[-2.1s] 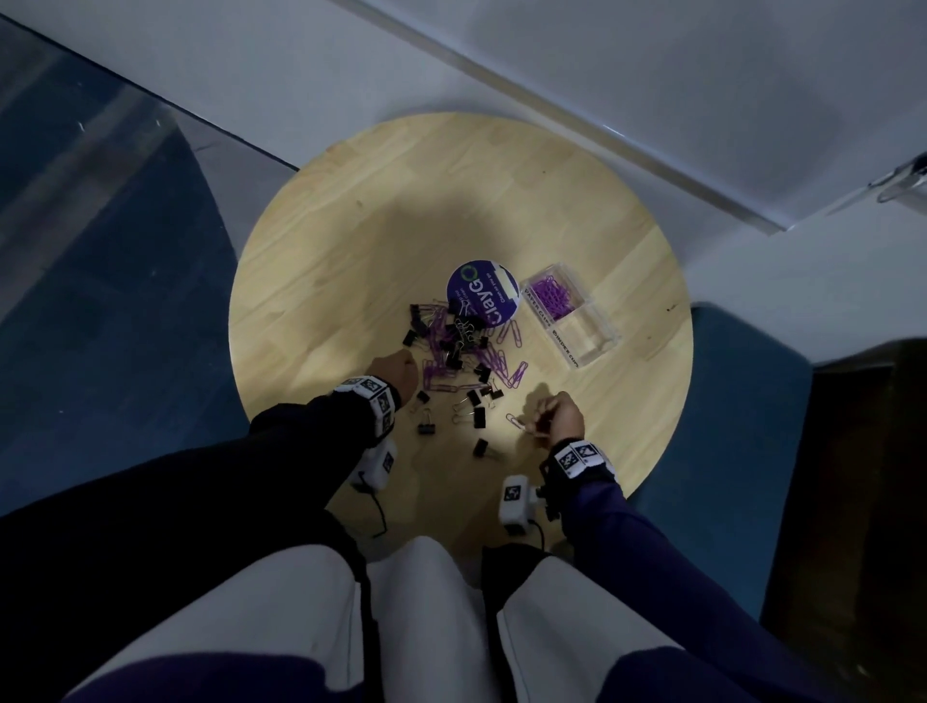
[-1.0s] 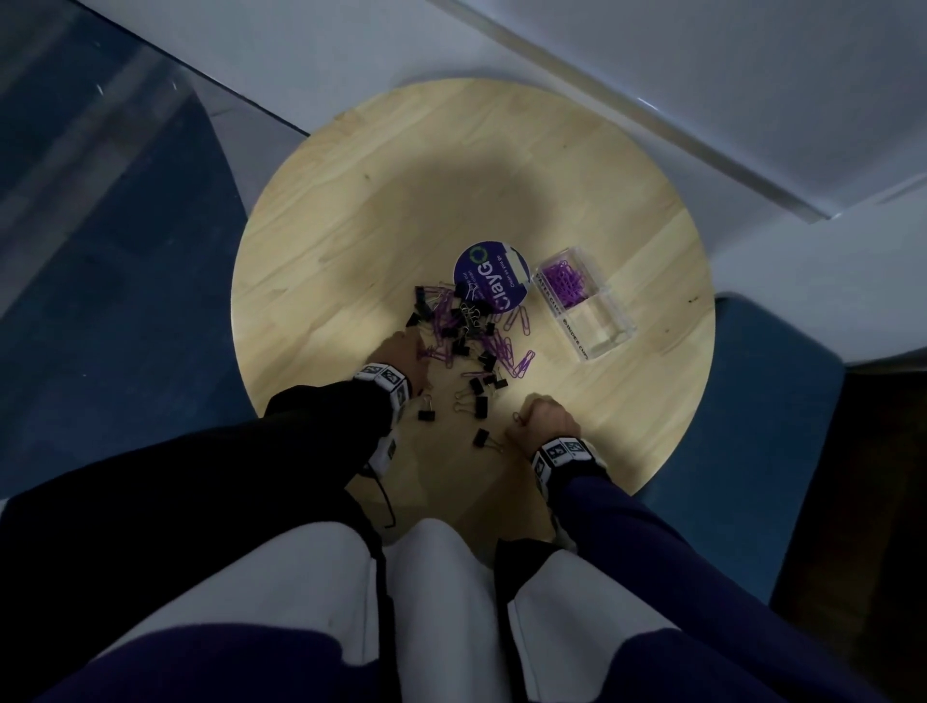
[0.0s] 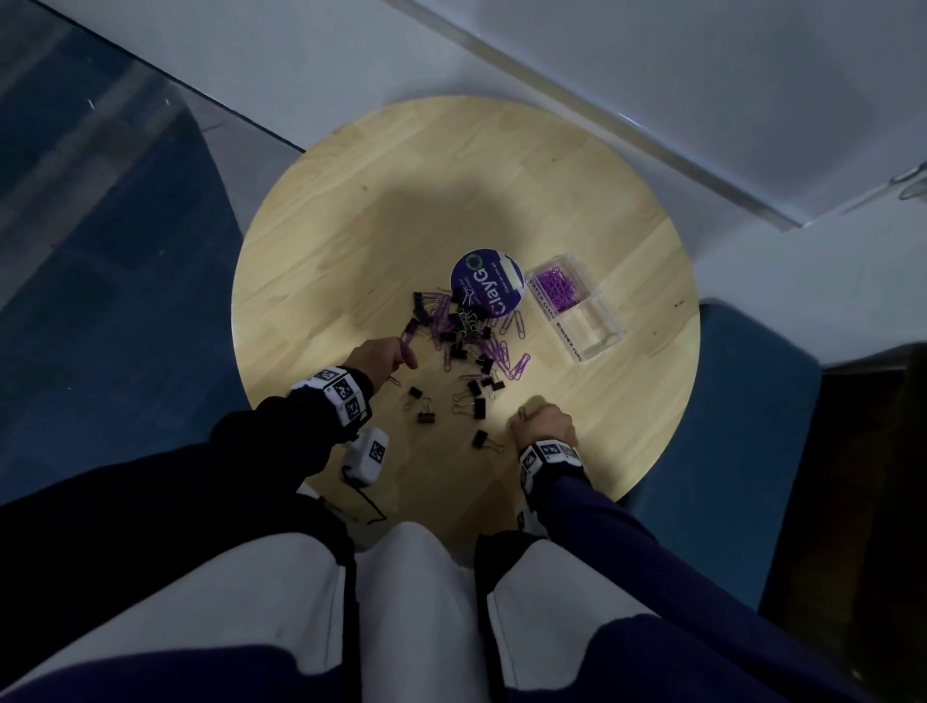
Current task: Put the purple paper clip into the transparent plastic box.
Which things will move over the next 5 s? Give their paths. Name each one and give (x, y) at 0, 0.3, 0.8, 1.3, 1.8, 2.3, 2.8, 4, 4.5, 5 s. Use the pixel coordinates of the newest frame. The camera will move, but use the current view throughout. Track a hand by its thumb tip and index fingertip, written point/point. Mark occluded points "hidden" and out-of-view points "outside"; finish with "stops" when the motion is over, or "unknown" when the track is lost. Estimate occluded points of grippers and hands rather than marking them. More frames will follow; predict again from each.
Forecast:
purple paper clip: (520, 367) (520, 367) (520, 367) (520, 367) (523, 361) (545, 359) (569, 357) (598, 300) hidden hidden
left hand: (397, 358)/(417, 370) (388, 373)/(397, 379) (390, 364)/(402, 380) (391, 359)/(400, 371) (389, 339)/(407, 358) (401, 348)/(410, 369) (456, 355)/(432, 348) unknown
right hand: (518, 419)/(530, 420) (511, 425)/(522, 423) (536, 394)/(524, 403) (540, 366)/(533, 362) (515, 357)/(526, 369) (527, 373)/(535, 383) (568, 352)/(566, 370) (607, 282)/(602, 283) (596, 273)/(594, 271) (518, 345)/(513, 339)

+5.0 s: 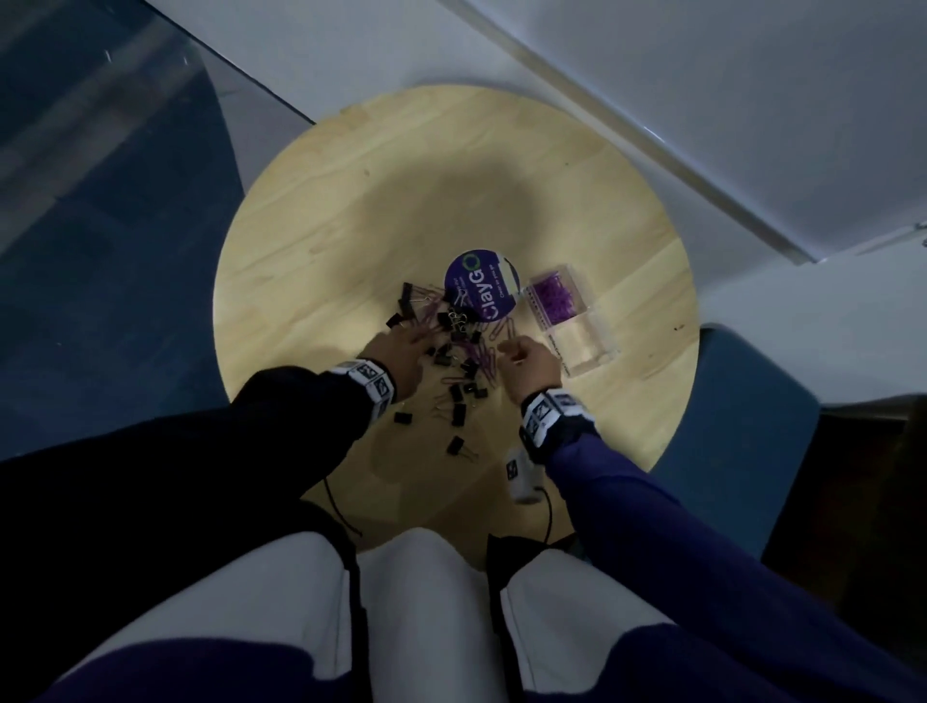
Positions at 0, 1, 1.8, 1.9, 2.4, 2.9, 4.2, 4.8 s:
left hand: (421, 362)/(435, 336) (395, 403)/(419, 369) (422, 383)/(432, 369) (427, 379)/(425, 368) (458, 323)/(468, 298) (454, 309)/(459, 301) (403, 303)/(404, 280) (390, 309)/(399, 297)
right hand: (504, 354)/(500, 348) (452, 443)/(457, 414) (472, 434)/(470, 419) (476, 423)/(474, 410) (477, 340)/(484, 324) (486, 323)/(490, 325) (465, 322)/(458, 318) (490, 301)/(481, 297)

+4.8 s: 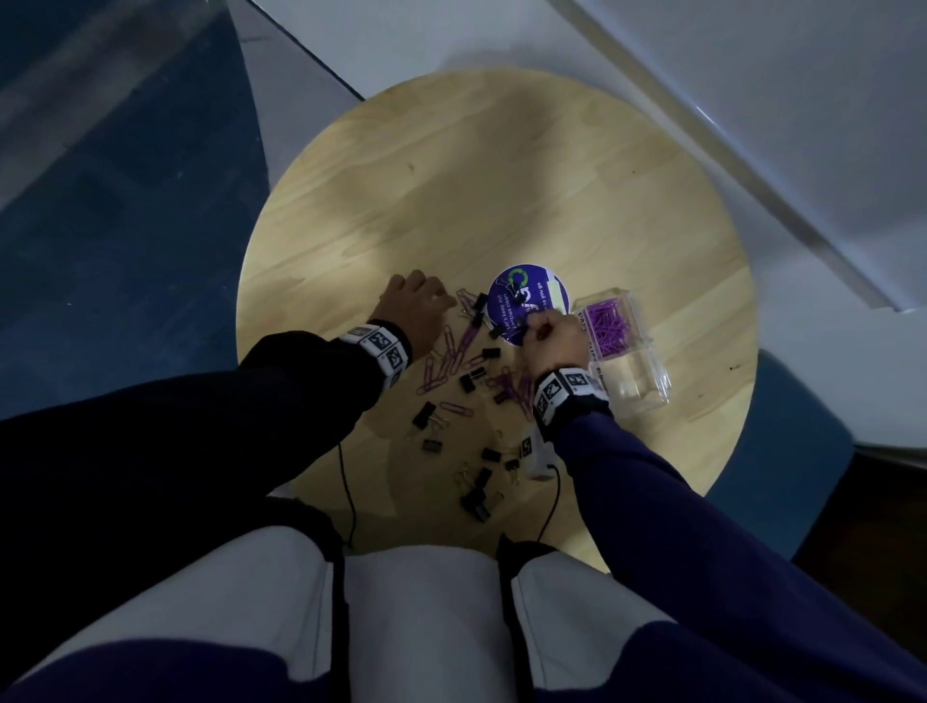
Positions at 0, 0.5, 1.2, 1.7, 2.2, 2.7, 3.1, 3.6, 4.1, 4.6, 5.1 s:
black binder clip: (479, 302) (496, 263) (487, 259) stops
left hand: (427, 328)/(438, 314) (482, 324)/(506, 285) (497, 353)/(501, 341) (447, 388)/(455, 362) (448, 391)/(463, 377) (461, 339)/(483, 297) (455, 383)/(470, 342) (488, 340)/(493, 303) (438, 353)/(434, 321) (476, 353)/(496, 311) (441, 383)/(448, 357)
right hand: (537, 329)/(528, 323) (541, 366)/(548, 356) (525, 364)/(530, 365) (542, 338)/(539, 335) (520, 369)/(517, 363) (538, 359)/(554, 307) (514, 408)/(532, 363) (523, 419)/(521, 372) (516, 418)/(518, 384) (544, 455)/(551, 425) (529, 412)/(533, 380)

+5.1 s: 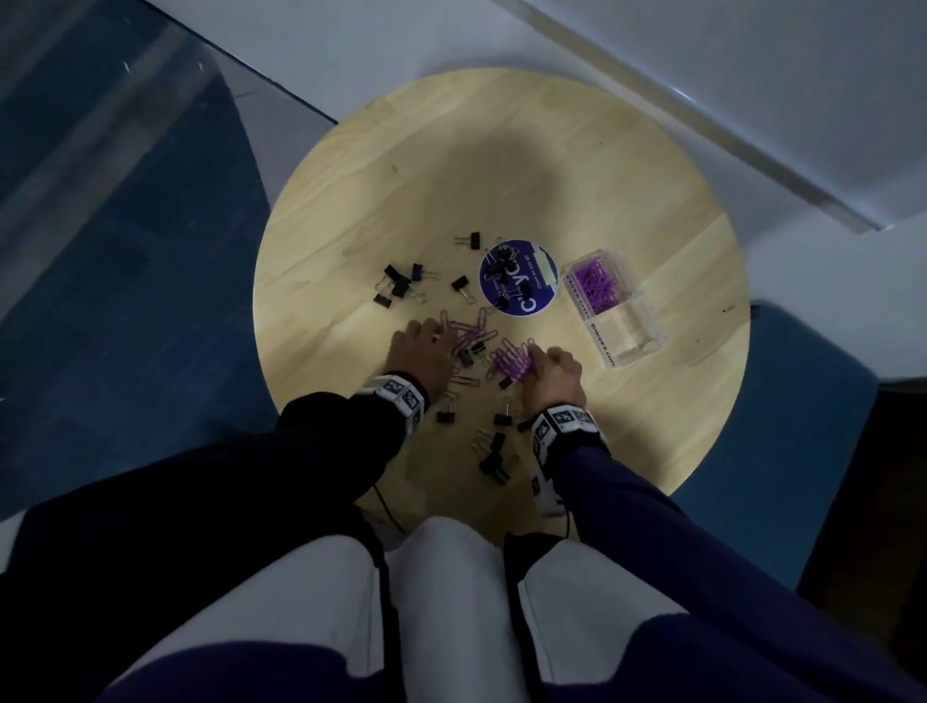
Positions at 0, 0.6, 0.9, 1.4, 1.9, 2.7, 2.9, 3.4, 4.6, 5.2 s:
small bunch of purple paper clips: hidden hidden hidden (534, 368) (529, 374) (520, 385) (528, 386) (553, 406) hidden (575, 394)
left hand: (446, 355)/(449, 332) (460, 382)/(456, 364) (452, 397)/(445, 384) (457, 395)/(445, 386) (415, 330)/(403, 339) (422, 364)/(423, 347) (426, 359)/(423, 349) (421, 347)/(425, 334) (444, 332)/(428, 339) (437, 319)/(423, 333)
right hand: (532, 372)/(533, 344) (532, 378)/(529, 355) (528, 384)/(530, 363) (538, 377)/(536, 364) (560, 370)/(545, 381) (529, 373)/(510, 389) (531, 373)/(510, 391) (553, 395)/(545, 406) (525, 392)/(526, 381) (575, 378)/(570, 388)

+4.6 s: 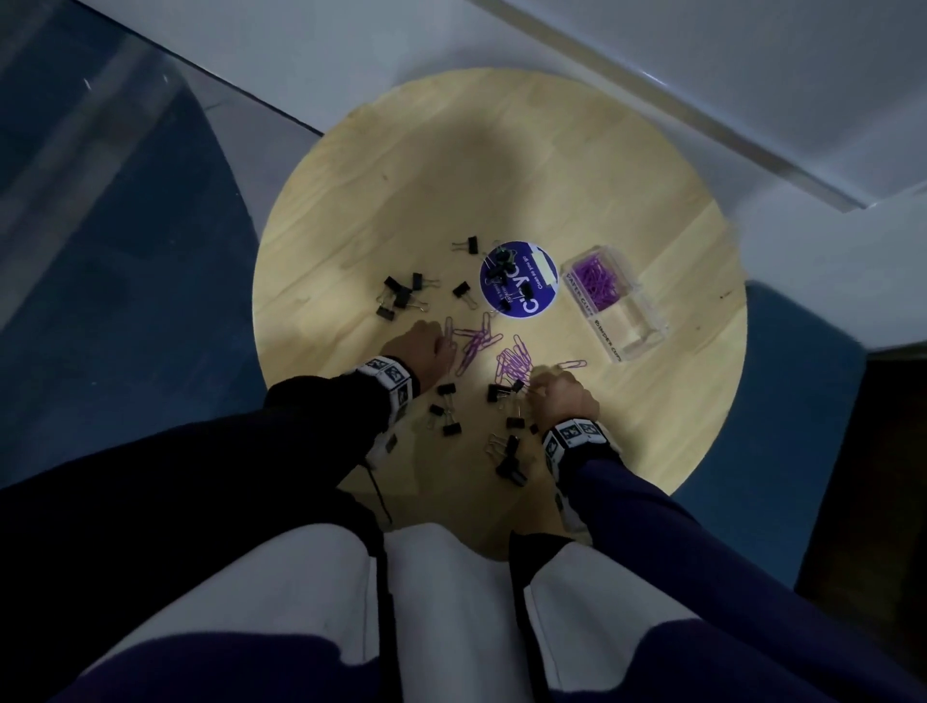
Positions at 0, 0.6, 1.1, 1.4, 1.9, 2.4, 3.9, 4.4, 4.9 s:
purple paper clip: (572, 364) (572, 364) (572, 364) (571, 365) (570, 368) (633, 278) hidden hidden hidden
bunch of purple paper clips: (513, 364) (513, 364) (513, 364) (513, 364) (513, 364) (513, 364) (515, 359) (527, 351) (575, 383)
left hand: (451, 341)/(435, 350) (444, 329)/(430, 343) (467, 355)/(458, 340) (466, 340)/(453, 337) (455, 356)/(445, 357) (553, 275)/(548, 271) (482, 351)/(461, 313) (474, 360)/(465, 328) (469, 346)/(467, 337)
right hand: (536, 394)/(536, 383) (586, 378)/(583, 388) (588, 357)/(580, 379) (577, 365)/(584, 376) (584, 377)/(582, 379) (632, 287)/(624, 295) (508, 376)/(518, 348) (534, 364)/(533, 360) (577, 377)/(573, 367)

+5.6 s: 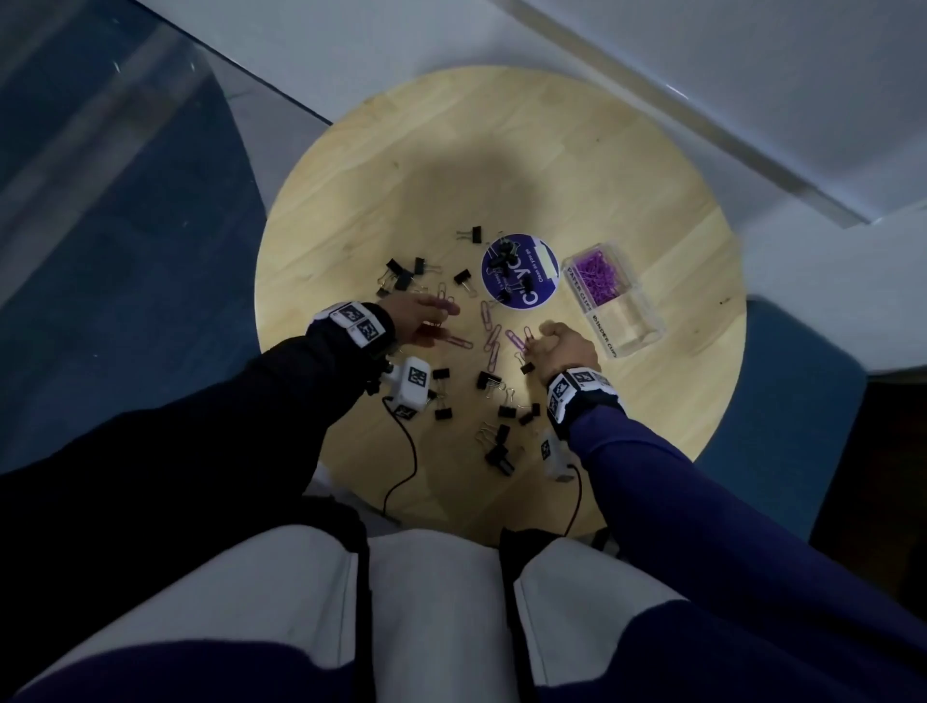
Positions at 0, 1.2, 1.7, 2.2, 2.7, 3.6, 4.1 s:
bunch of purple paper clips: hidden (570, 352) (547, 359) (622, 299) (607, 283) (602, 274) (602, 274)
left hand: (441, 316)/(457, 316) (471, 340)/(455, 331) (466, 328)/(445, 330) (525, 267)/(533, 274) (610, 237)/(611, 255) (542, 281)/(529, 291) (555, 318)/(551, 308)
right hand: (538, 339)/(544, 330) (570, 359)/(566, 352) (554, 338)/(538, 351) (637, 280)/(619, 285) (617, 265)/(616, 268) (615, 315)/(620, 318) (618, 311)/(622, 311)

